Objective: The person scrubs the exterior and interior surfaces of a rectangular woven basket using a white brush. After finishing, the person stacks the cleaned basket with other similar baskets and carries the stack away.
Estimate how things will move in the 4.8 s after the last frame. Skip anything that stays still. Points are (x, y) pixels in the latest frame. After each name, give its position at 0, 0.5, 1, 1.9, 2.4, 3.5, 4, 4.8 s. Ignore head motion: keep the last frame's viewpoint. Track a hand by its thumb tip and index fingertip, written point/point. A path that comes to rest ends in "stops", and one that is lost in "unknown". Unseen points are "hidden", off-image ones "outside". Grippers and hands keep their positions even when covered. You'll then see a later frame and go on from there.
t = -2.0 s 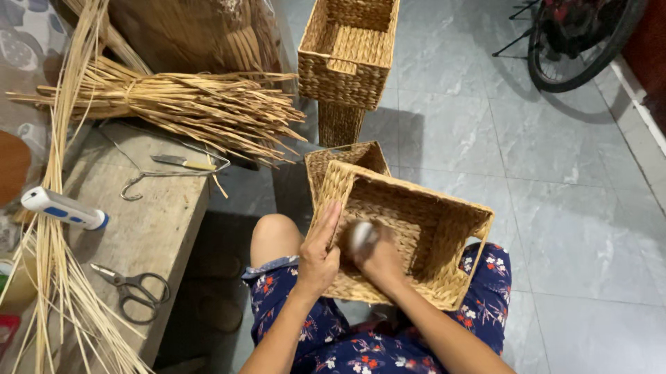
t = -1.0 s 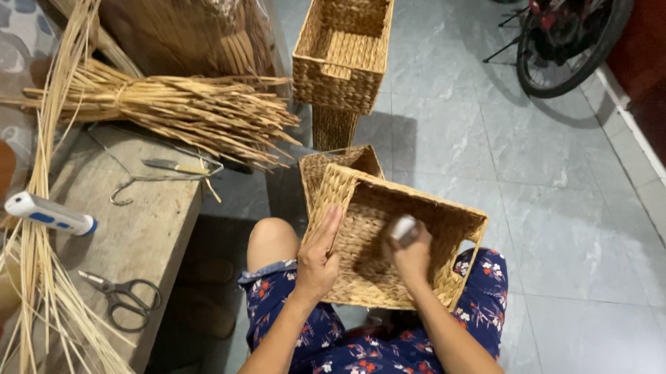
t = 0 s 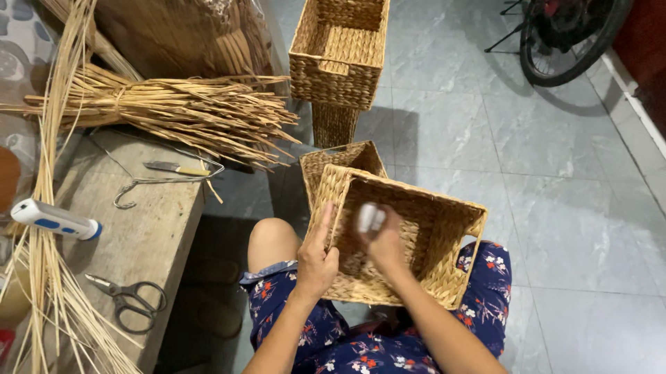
white scrub brush: (369, 219) (344, 236) (410, 254) (466, 220) (417, 202) (403, 206) stops
small woven basket: (398, 238) (393, 241) (393, 237) (355, 167) (343, 45) (353, 27) (347, 44) (341, 53)
left hand: (328, 247)/(329, 203) (326, 245)/(326, 201) (330, 242)/(331, 209) (285, 194)/(279, 171) (288, 66)/(275, 45) (331, 10)/(327, 8) (340, 31)/(337, 33) (349, 29)/(341, 38)
right hand: (360, 232)/(386, 208) (341, 249)/(361, 223) (402, 260)/(426, 237) (478, 224)/(480, 211) (426, 200)/(427, 195) (410, 200)/(412, 196) stops

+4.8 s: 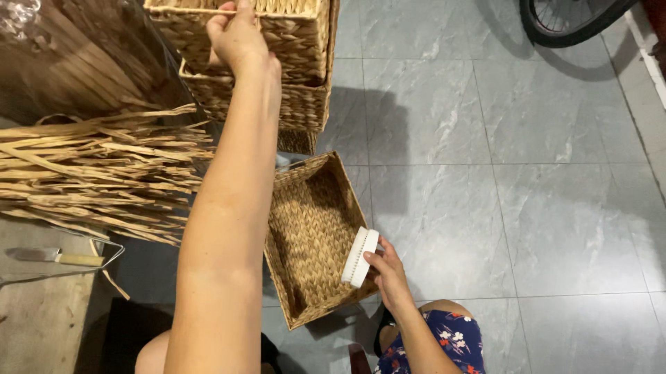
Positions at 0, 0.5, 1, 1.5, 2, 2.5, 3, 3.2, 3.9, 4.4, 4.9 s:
white scrub brush: (360, 257) (360, 253) (360, 252) (361, 252) (360, 256) (360, 254) (368, 245) (384, 243) (437, 326) outside (443, 373)
small woven basket: (245, 29) (236, 15) (244, 9) (258, 11) (261, 14) (269, 12) (262, 31) (256, 62) (280, 363) outside outside
medium woven basket: (281, 100) (281, 100) (281, 100) (281, 100) (281, 100) (281, 100) (263, 52) (259, 84) outside outside outside
left hand: outside/(234, 7) (326, 5)/outside (333, 28)/(301, 36) (338, 38)/(302, 50) (334, 66)/(309, 64) (239, 31)/(169, 56) (249, 98)/(206, 106) (223, 142)/(192, 127) (166, 341)/(131, 298) outside/(86, 373) outside/(110, 360)
right hand: (368, 252)/(374, 232) (367, 250)/(373, 232) (368, 249)/(373, 231) (368, 248)/(373, 232) (368, 249)/(374, 232) (368, 248)/(375, 231) (376, 243)/(382, 225) (398, 242)/(399, 223) (466, 301)/(447, 271) (443, 365)/(482, 301) (417, 332)/(489, 306)

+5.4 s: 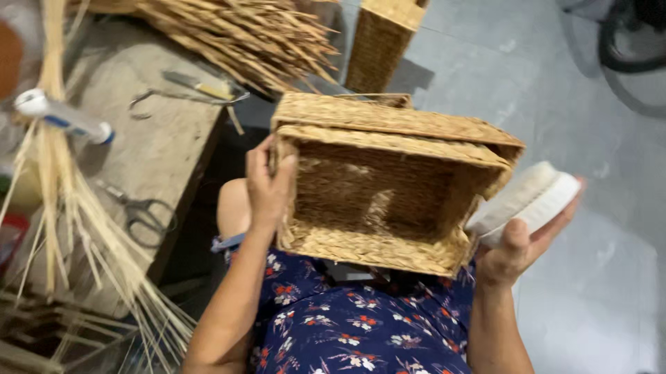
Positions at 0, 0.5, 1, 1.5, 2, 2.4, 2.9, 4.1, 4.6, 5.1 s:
white scrub brush: (529, 206) (336, 176) (297, 179) (227, 160) (147, 153) (138, 170) stops
small woven basket: (383, 199) (378, 195) (377, 185) (378, 192) (381, 190) (383, 193) (385, 186) (489, 148) (456, 139) (375, 142)
medium woven basket: (393, 179) (381, 179) (384, 169) (384, 180) (387, 180) (388, 182) (390, 177) (502, 156) (465, 148) (376, 150)
large woven basket: (380, 100) (380, 100) (380, 100) (380, 100) (380, 100) (380, 100) (380, 100) (380, 100) (364, 162) (376, 152)
left hand: (290, 159)/(274, 138) (290, 187)/(273, 136) (292, 184)/(275, 141) (211, 156)/(215, 131) (137, 130)/(130, 131) (295, 166)/(278, 148) (301, 170)/(279, 153) (333, 151)/(322, 144) (345, 206)/(339, 205) (350, 184)/(344, 180)
right hand: (503, 222)/(564, 188) (330, 206)/(345, 140) (389, 183)/(420, 146) (465, 190)/(500, 167) (473, 196)/(501, 166) (474, 200)/(502, 173) (468, 205)/(496, 188) (563, 182)/(562, 171) (521, 172)/(523, 162) (388, 192)/(382, 186)

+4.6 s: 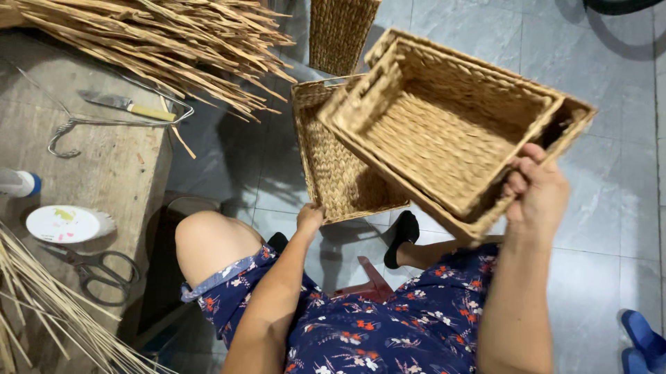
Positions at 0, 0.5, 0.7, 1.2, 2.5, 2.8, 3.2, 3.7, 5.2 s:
small woven basket: (445, 127) (350, 131) (352, 132) (356, 138) (339, 127) (338, 133) (347, 125) (350, 115) (343, 152)
medium woven basket: (456, 136) (353, 140) (355, 141) (358, 145) (341, 134) (342, 139) (360, 155) (349, 114) (343, 148)
large woven basket: (341, 156) (354, 147) (356, 148) (358, 152) (341, 138) (344, 146) (329, 127) (341, 138) (343, 149)
left hand: (327, 204)/(321, 203) (328, 184)/(322, 178) (334, 186)/(317, 171) (331, 182)/(314, 162) (290, 176)/(286, 169) (306, 212)/(301, 207) (295, 183)/(292, 183) (289, 146)/(297, 144) (313, 180)/(285, 168)
right hand: (524, 160)/(524, 147) (372, 185)/(365, 178) (380, 183)/(368, 188) (410, 169)/(410, 168) (340, 205)/(333, 170) (351, 193)/(341, 183) (362, 146)/(362, 131) (358, 194)/(351, 178) (378, 180)/(391, 165)

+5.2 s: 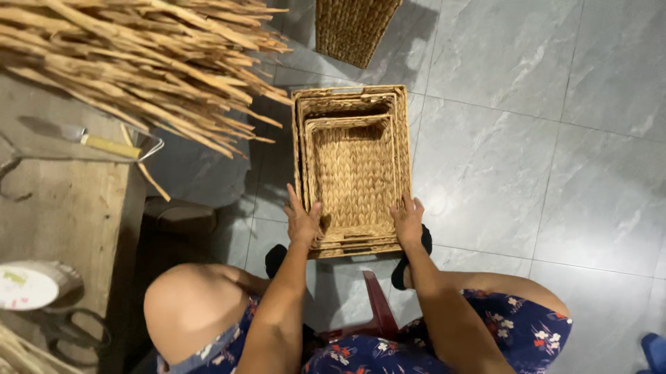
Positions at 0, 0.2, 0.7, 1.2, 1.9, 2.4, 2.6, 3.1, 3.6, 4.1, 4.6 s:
small woven basket: (352, 175) (353, 176) (356, 170) hidden hidden hidden hidden hidden hidden outside outside
medium woven basket: (352, 170) (353, 172) (359, 176) hidden hidden hidden hidden hidden hidden outside outside
large woven basket: (352, 171) (353, 173) (360, 183) (420, 162) (527, 57) (494, 84) (486, 78) (456, 47) (592, 189) outside outside
large woven basket: (354, 29) (354, 29) (354, 29) (354, 29) (354, 29) (354, 29) outside outside outside outside outside
left hand: (316, 204)/(283, 190) (297, 219)/(285, 234) (299, 227)/(289, 217) (370, 231)/(370, 215) (526, 48)/(521, 6) outside outside outside outside outside outside
right hand: (392, 207)/(408, 190) (370, 232)/(383, 205) (354, 226)/(363, 216) (470, 146)/(461, 158) (549, 92)/(526, 104) (526, 106)/(500, 122) (515, 101)/(493, 117) (470, 87)/(451, 90) (559, 227)/(545, 227) outside outside

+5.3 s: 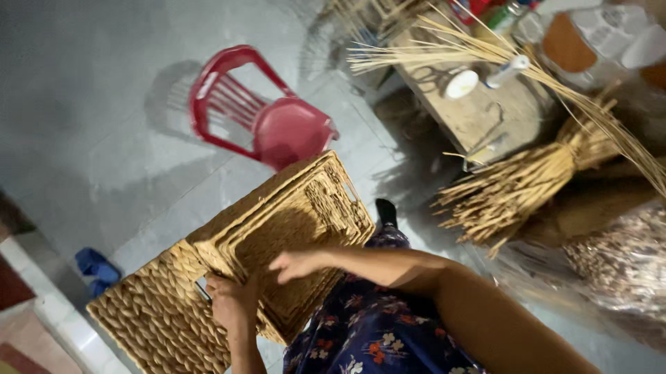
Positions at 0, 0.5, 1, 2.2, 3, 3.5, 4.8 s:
small woven basket: (291, 244) (324, 240) (365, 225) (254, 205) (187, 147) (237, 115) hidden
medium woven basket: (286, 242) (316, 231) (354, 222) (253, 198) (181, 144) (229, 115) hidden
large woven basket: (281, 241) (307, 224) (339, 218) (252, 193) (178, 146) (206, 127) (227, 26)
large woven basket: (166, 317) (200, 246) (243, 254) (126, 267) outside outside (46, 99)
black scissors: (432, 79) (432, 79) (394, 58) (233, 160) (143, 116) (190, 59) hidden
left hand: (258, 274)/(213, 282) (276, 265)/(227, 261) (285, 265)/(239, 273) (226, 226)/(165, 243) (132, 173)/(93, 165) (107, 127)/(73, 128) (2, 116)/(0, 115)
right hand: (281, 277)/(269, 268) (419, 127)/(415, 120) (380, 73)/(384, 70) (257, 192)/(251, 193) (132, 164)/(136, 172) (177, 103)/(180, 105) outside

